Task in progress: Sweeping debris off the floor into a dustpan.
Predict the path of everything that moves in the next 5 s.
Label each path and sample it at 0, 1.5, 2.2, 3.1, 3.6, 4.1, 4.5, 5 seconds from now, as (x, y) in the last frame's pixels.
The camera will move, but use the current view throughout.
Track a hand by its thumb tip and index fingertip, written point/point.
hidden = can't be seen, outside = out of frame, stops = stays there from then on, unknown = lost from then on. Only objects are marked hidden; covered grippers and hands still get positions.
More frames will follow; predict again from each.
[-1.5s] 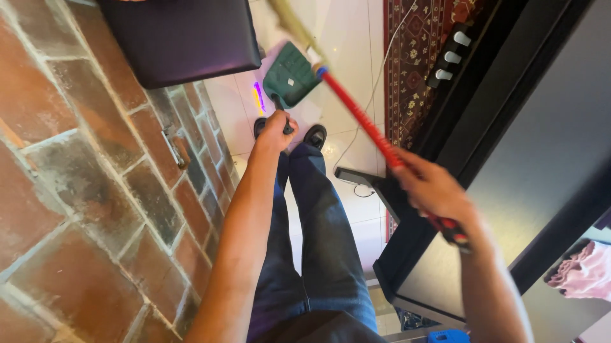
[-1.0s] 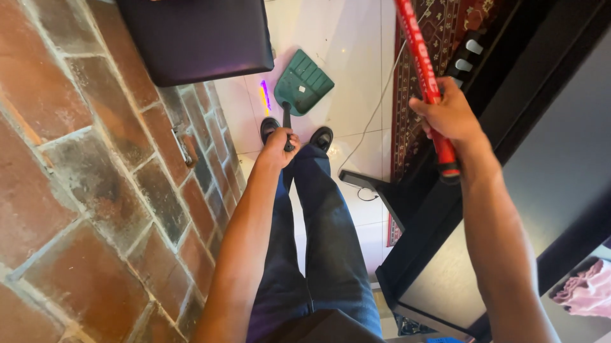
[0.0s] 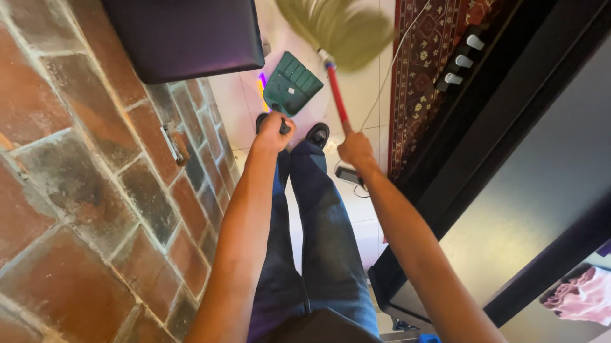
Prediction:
grass broom with red handle: (331, 71) (327, 87) (294, 152) (346, 101) (309, 107) (321, 120) (373, 74) (290, 114)
green dustpan with black handle: (290, 87) (283, 106) (273, 90) (267, 104) (280, 92) (274, 92) (248, 96) (263, 99)
left hand: (285, 114)/(282, 114) (276, 135)/(274, 136) (267, 141)/(265, 142) (251, 123)/(250, 125) (263, 121)/(264, 120) (264, 120)/(265, 118) (235, 117)/(238, 117) (247, 118)/(245, 118)
right hand: (344, 145)/(348, 119) (347, 152)/(347, 129) (373, 245)/(354, 211) (350, 173)/(356, 144) (320, 165)/(323, 142) (350, 216)/(358, 179) (374, 155)/(382, 120) (315, 175)/(315, 147)

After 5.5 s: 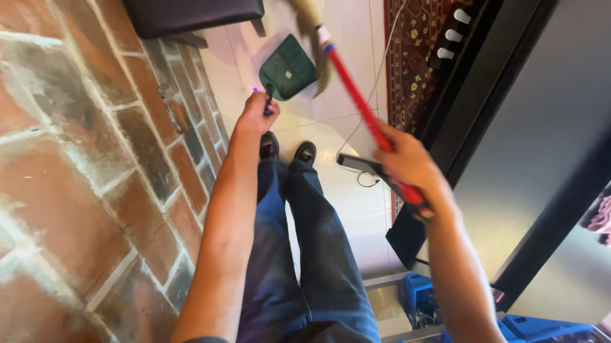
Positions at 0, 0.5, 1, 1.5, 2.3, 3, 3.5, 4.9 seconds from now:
grass broom with red handle: (334, 59) (371, 9) (287, 96) (312, 74) (293, 98) (278, 103) (301, 111) (287, 148)
green dustpan with black handle: (287, 71) (257, 80) (255, 84) (258, 72) (250, 116) (258, 152) (255, 158) (257, 184)
left hand: (267, 98)/(266, 97) (242, 116)/(244, 118) (251, 104)/(249, 104) (242, 110)/(243, 112) (242, 161)/(246, 162) (254, 203)/(259, 206) (259, 203)/(262, 204) (267, 229)/(270, 230)
right hand: (377, 155)/(375, 118) (381, 100)/(385, 68) (320, 151)/(314, 127) (379, 183)/(378, 144) (324, 158)/(317, 135) (318, 154)/(309, 137) (362, 172)/(344, 140) (357, 187)/(333, 167)

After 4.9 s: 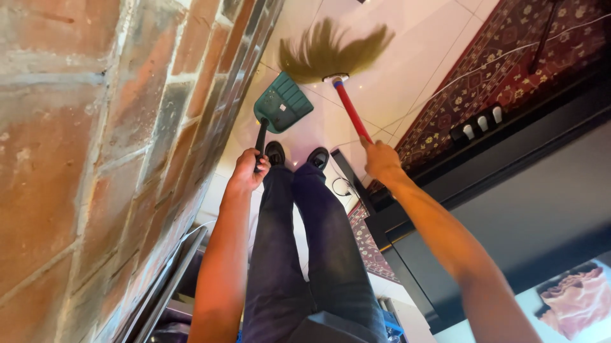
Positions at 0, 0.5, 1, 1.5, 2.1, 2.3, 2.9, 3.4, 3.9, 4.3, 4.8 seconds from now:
grass broom with red handle: (341, 90) (301, 74) (355, 79) (329, 65) (381, 83) (381, 78) (417, 72) (404, 80) (421, 59) (400, 67) (368, 70)
green dustpan with black handle: (283, 104) (278, 108) (302, 130) (292, 124) (300, 116) (310, 103) (316, 91) (316, 74) (305, 67) (303, 68) (314, 67)
left hand: (258, 151)/(260, 154) (258, 154)/(259, 156) (270, 167)/(271, 172) (255, 176)/(257, 181) (267, 161)/(268, 165) (280, 148)/(280, 151) (285, 132)/(284, 133) (284, 118)/(283, 119) (277, 107)/(277, 106) (279, 103)/(279, 104) (291, 95)/(291, 93)
right hand: (372, 165)/(364, 135) (385, 128)/(365, 106) (416, 133)/(400, 112) (401, 127)/(393, 105) (423, 138)/(419, 119) (430, 140)/(423, 122) (449, 145)/(450, 128) (386, 107)/(384, 108) (415, 125)/(414, 118) (386, 99)/(382, 97) (366, 108)/(363, 104)

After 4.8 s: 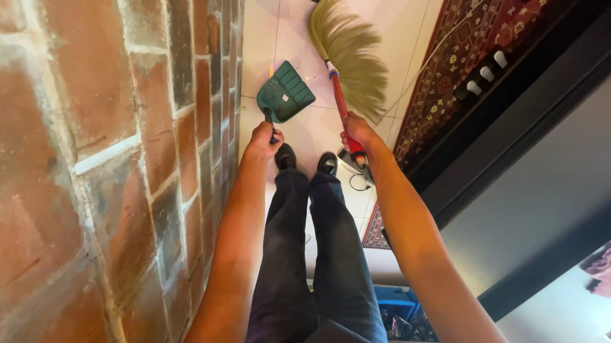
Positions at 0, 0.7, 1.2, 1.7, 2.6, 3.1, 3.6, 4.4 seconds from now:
grass broom with red handle: (336, 81) (303, 116) (355, 78) (305, 136) (299, 97) (280, 172) (296, 140) (284, 202)
green dustpan with black handle: (284, 94) (279, 87) (270, 109) (270, 130) (269, 147) (264, 151) (266, 158) (263, 166)
left hand: (272, 127)/(272, 126) (271, 125)/(270, 125) (260, 156)/(262, 159) (266, 155)/(266, 156) (265, 181)/(266, 182) (268, 173)/(268, 174) (265, 200)/(267, 202) (269, 202)/(271, 204)
right hand: (345, 119)/(342, 113) (355, 173)/(348, 161) (385, 147)/(387, 131) (337, 173)/(334, 163) (334, 142)/(335, 128) (326, 203)/(323, 189) (363, 199)/(357, 178) (338, 244)/(333, 229)

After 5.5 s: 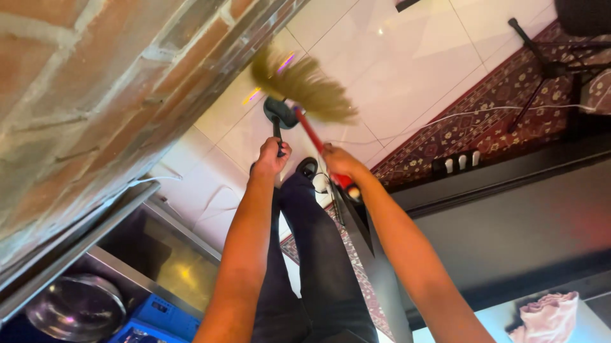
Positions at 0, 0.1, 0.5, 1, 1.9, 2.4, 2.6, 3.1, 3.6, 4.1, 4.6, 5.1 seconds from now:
grass broom with red handle: (302, 118) (298, 128) (330, 108) (321, 96) (333, 75) (299, 122) (286, 154) (282, 170) (271, 168) (246, 237) (258, 250) (452, 181)
green dustpan with black handle: (282, 110) (280, 114) (281, 110) (283, 111) (259, 128) (253, 143) (251, 148) (246, 179) (240, 185) (234, 195) (241, 193) (296, 136)
left hand: (278, 138)/(279, 140) (280, 138)/(280, 140) (269, 153)/(270, 155) (271, 143)/(271, 146) (248, 165)/(250, 169) (247, 184)/(249, 187) (251, 188)/(253, 190) (242, 216)/(243, 218) (243, 219)/(243, 218) (243, 228)/(242, 228) (240, 226)/(239, 224) (261, 165)/(259, 163)
right hand: (325, 152)/(320, 146) (327, 167)/(321, 160) (394, 185)/(390, 164) (340, 140)/(339, 131) (371, 153)/(374, 134) (325, 164)/(326, 153) (317, 196)/(317, 180) (336, 235)/(338, 214) (301, 201)/(300, 192) (302, 286)/(300, 265) (327, 325)/(319, 287) (471, 295)/(461, 257)

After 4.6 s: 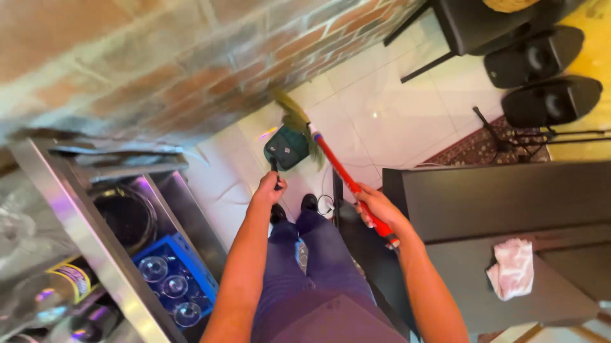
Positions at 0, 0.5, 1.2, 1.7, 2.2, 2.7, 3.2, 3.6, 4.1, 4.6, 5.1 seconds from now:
grass broom with red handle: (321, 143) (435, 110) (520, 89) (571, 87) (604, 97) outside outside (610, 138) (605, 154) (571, 152) (521, 155)
green dustpan with black handle: (286, 149) (335, 115) (440, 78) (486, 77) (519, 86) (535, 98) (558, 118) (556, 123) (547, 145) (528, 144) (520, 135)
left hand: (278, 174)/(277, 173) (309, 128)/(307, 127) (409, 73)/(407, 72) (456, 62)/(453, 62) (501, 60)/(496, 59) (535, 71)/(532, 71) (564, 94)/(564, 94) (576, 102)/(575, 99) (572, 114)/(570, 112) (563, 110)/(563, 107) (563, 103)/(564, 99)
right hand: (356, 195)/(349, 183) (444, 176)/(438, 166) (495, 128)/(493, 128) (539, 117)/(534, 124) (577, 118)/(563, 125) (588, 104)/(574, 114) (603, 120)/(587, 126) (598, 114)/(592, 111) (605, 122)/(592, 123) (570, 129)/(564, 132) (523, 128)/(516, 131)

